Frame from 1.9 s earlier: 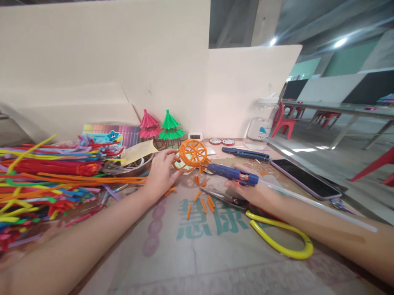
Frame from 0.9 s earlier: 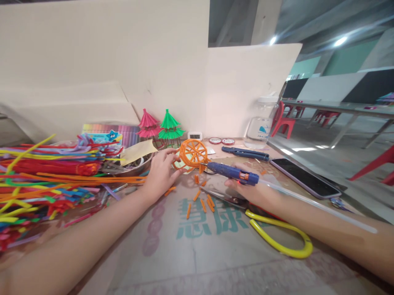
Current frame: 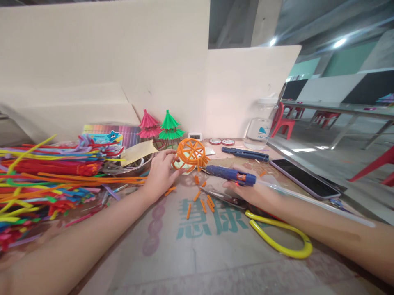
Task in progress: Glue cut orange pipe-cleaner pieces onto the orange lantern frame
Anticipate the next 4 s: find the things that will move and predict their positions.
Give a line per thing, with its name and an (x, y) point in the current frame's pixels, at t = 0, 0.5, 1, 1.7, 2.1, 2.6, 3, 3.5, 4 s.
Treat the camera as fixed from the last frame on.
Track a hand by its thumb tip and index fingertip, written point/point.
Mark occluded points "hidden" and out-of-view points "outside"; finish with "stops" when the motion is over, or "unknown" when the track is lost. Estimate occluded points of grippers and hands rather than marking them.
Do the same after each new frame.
blue hot glue gun: (230, 175) (231, 167) (209, 140) (214, 143) stops
short orange pipe-cleaner piece: hidden hidden hidden hidden hidden (246, 162) (246, 155) (220, 163) (222, 163)
left hand: (183, 168)/(178, 163) (182, 167)/(177, 163) (180, 166)/(174, 157) (179, 168)/(176, 153) (182, 169)/(175, 151) (184, 168)/(177, 156) (182, 166)/(177, 151) (184, 169)/(182, 156) (184, 169)/(182, 157)
right hand: (222, 183)/(227, 184) (225, 173)/(227, 176) (210, 147)/(212, 148) (235, 160)/(230, 159) (232, 177)/(231, 180) (244, 159)/(245, 160) (241, 157)/(244, 155) (220, 162)/(219, 166) (221, 162)/(222, 163)

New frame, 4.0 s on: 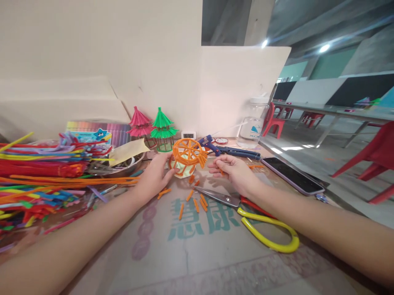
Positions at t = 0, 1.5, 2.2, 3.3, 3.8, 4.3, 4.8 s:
short orange pipe-cleaner piece: (215, 162) (210, 161) (206, 163) stops
right hand: (214, 162)/(215, 162) (211, 165)/(214, 170) (210, 168)/(214, 178) (206, 168)/(209, 179) (206, 169)/(208, 178) stops

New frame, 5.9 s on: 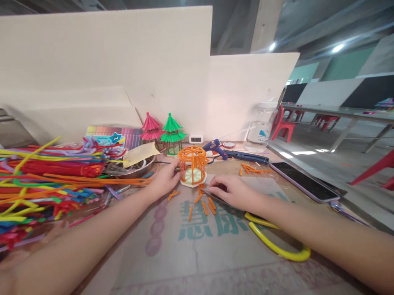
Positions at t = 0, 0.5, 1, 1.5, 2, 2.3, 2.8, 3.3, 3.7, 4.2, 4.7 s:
blue hot glue gun: (214, 147) (214, 147) (214, 147) (214, 147) (214, 147) (214, 147) (212, 146) (224, 141) (233, 163) (228, 176) (229, 175)
scissors with red and yellow handles: (247, 215) (247, 215) (247, 215) (247, 215) (251, 209) (249, 206) stops
left hand: (183, 172)/(187, 166) (183, 174)/(185, 163) (188, 176)/(186, 161) (179, 173)/(184, 169) (181, 172)/(183, 169) (182, 173)/(181, 175) (188, 183)/(192, 168) (190, 180)/(188, 161) (187, 176)/(187, 159) (186, 175)/(187, 159) (185, 175)/(187, 156)
right hand: (209, 189)/(211, 195) (210, 188)/(211, 194) (211, 189)/(210, 195) (210, 191)/(210, 188) (220, 190)/(216, 183) (224, 182)/(223, 177) (218, 155)/(219, 148) (221, 149)/(222, 154) (228, 169)/(228, 171) (224, 182)/(230, 181) (224, 181)/(231, 175)

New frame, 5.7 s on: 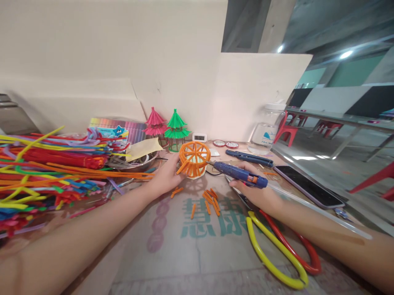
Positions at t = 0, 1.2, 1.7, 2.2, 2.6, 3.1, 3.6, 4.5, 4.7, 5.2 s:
blue hot glue gun: (240, 174) (240, 173) (241, 172) (242, 174) (241, 173) (241, 172) (241, 172) (234, 149) (218, 142) (219, 147)
left hand: (190, 172)/(192, 154) (192, 173)/(191, 157) (190, 173)/(191, 156) (191, 172)/(191, 155) (191, 172)/(191, 155) (191, 173)/(190, 154) (192, 173)/(190, 154) (191, 171)/(189, 167) (190, 171)/(189, 164) (190, 170)/(188, 158)
right hand: (228, 181)/(233, 174) (228, 179)/(231, 175) (229, 178)/(234, 174) (229, 179)/(234, 171) (229, 179)/(234, 172) (229, 178)/(233, 172) (228, 177)/(232, 171) (226, 154)/(227, 160) (216, 149)/(219, 150) (226, 159)/(228, 157)

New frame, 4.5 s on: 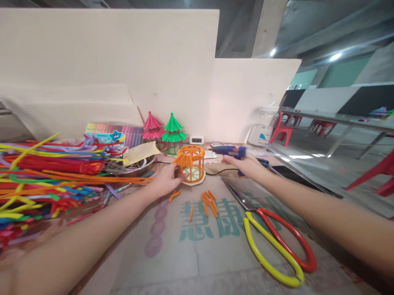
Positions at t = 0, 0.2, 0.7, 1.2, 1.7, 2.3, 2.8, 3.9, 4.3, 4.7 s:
blue hot glue gun: (230, 152) (215, 144) (215, 149) stops
short orange pipe-cleaner piece: hidden hidden hidden hidden (218, 196) (215, 164) (212, 169) stops
left hand: (189, 174)/(186, 170) (188, 174)/(186, 167) (188, 173)/(185, 161) (188, 173)/(186, 164) (188, 174)/(187, 164) (189, 174)/(188, 161) (188, 175)/(189, 163) stops
right hand: (223, 157)/(224, 162) (213, 151)/(216, 152) (223, 161)/(225, 158) (215, 197)/(213, 199) (223, 195)/(220, 199) (214, 167)/(214, 165) (214, 174)/(215, 186) (208, 173)/(210, 184) (207, 174)/(208, 184) (212, 168)/(214, 177)

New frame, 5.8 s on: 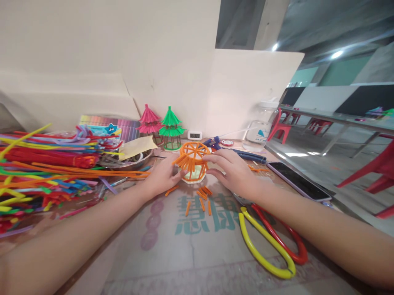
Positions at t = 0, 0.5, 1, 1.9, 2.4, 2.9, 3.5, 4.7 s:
orange pipe-cleaner lantern frame: (193, 161) (195, 161) (192, 162) (192, 162) (189, 156) stops
blue hot glue gun: (214, 143) (214, 143) (214, 143) (213, 143) (239, 145) (231, 171) stops
left hand: (188, 171)/(190, 158) (189, 173)/(188, 161) (187, 171)/(183, 161) (188, 172)/(185, 159) (184, 170)/(182, 152) stops
right hand: (208, 171)/(203, 160) (204, 183)/(200, 172) (226, 154)/(227, 160) (213, 153)/(215, 149) (230, 154)/(227, 154) (219, 179)/(226, 179) (219, 180)/(223, 175) (219, 180)/(223, 177)

